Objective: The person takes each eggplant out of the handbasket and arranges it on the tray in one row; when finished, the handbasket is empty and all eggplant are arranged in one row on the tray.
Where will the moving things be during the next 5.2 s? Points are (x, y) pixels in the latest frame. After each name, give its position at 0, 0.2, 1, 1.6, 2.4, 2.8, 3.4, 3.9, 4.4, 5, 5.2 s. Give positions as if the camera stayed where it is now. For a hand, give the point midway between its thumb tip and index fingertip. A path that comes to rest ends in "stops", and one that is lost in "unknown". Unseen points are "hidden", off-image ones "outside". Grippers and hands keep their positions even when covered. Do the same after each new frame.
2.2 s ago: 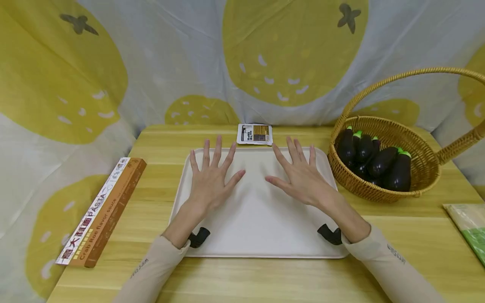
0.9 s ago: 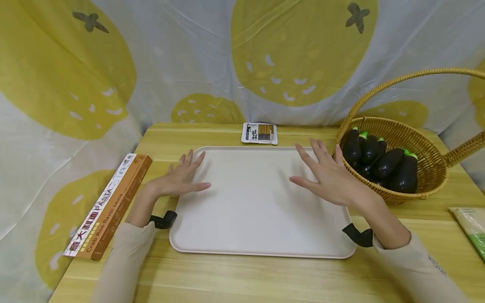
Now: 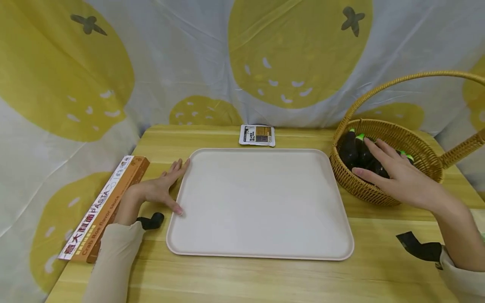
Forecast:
dark purple eggplant: (348, 149) (348, 149) (348, 149) (348, 149) (349, 150) (351, 150) (354, 154) (341, 169) (249, 170) (211, 172) (206, 172)
right hand: (357, 153) (379, 145) (346, 147) (340, 150) (344, 149) (351, 151) (360, 160) (344, 180) (250, 177) (207, 175) (202, 175)

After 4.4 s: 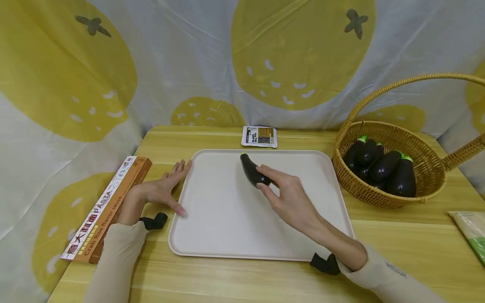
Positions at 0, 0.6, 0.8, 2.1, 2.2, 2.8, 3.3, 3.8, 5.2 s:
dark purple eggplant: (252, 171) (214, 173) (209, 173) (197, 176) stops
right hand: (253, 178) (210, 175) (204, 176) (189, 182) (189, 182) (193, 181) (191, 180) (197, 178) (366, 137)

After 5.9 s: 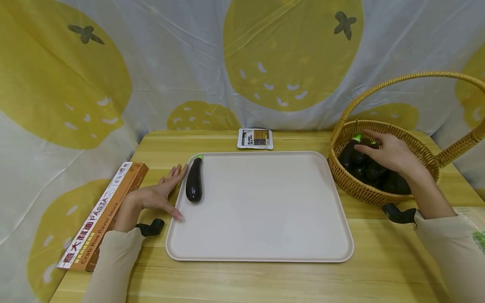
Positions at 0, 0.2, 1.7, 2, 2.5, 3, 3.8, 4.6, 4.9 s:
dark purple eggplant: (361, 153) (361, 153) (366, 152) (367, 150) (371, 147) (367, 160) (280, 167) (212, 173) (213, 173)
right hand: (356, 137) (355, 139) (353, 149) (356, 148) (364, 143) (364, 159) (276, 171) (204, 178) (204, 177)

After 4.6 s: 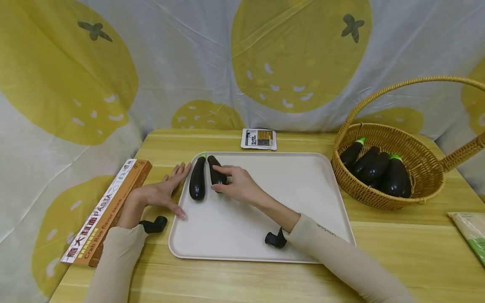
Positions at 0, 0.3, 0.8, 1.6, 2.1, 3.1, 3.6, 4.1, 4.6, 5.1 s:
right hand: (208, 176) (208, 176) (208, 179) (206, 178) (204, 177) (216, 172) (287, 155) (368, 148) (397, 155) (396, 160)

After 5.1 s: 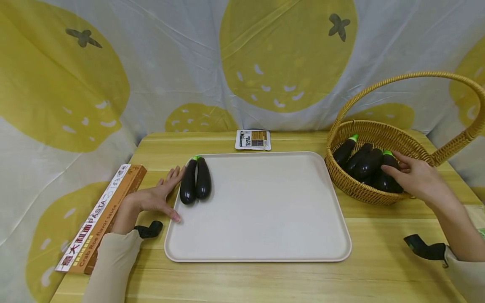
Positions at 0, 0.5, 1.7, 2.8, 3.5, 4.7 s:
dark purple eggplant: (387, 173) (387, 172) (387, 170) (349, 170) (249, 176) (217, 179)
right hand: (387, 157) (385, 160) (387, 161) (347, 160) (241, 167) (209, 171)

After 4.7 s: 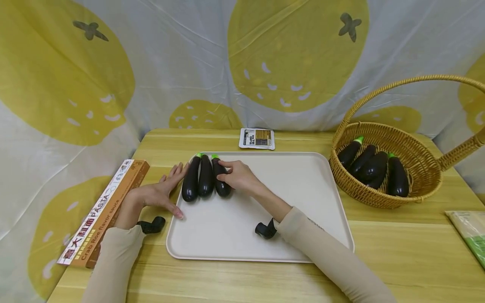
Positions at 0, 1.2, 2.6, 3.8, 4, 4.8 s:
right hand: (212, 169) (216, 169) (378, 150) (369, 155) (367, 156) (373, 157)

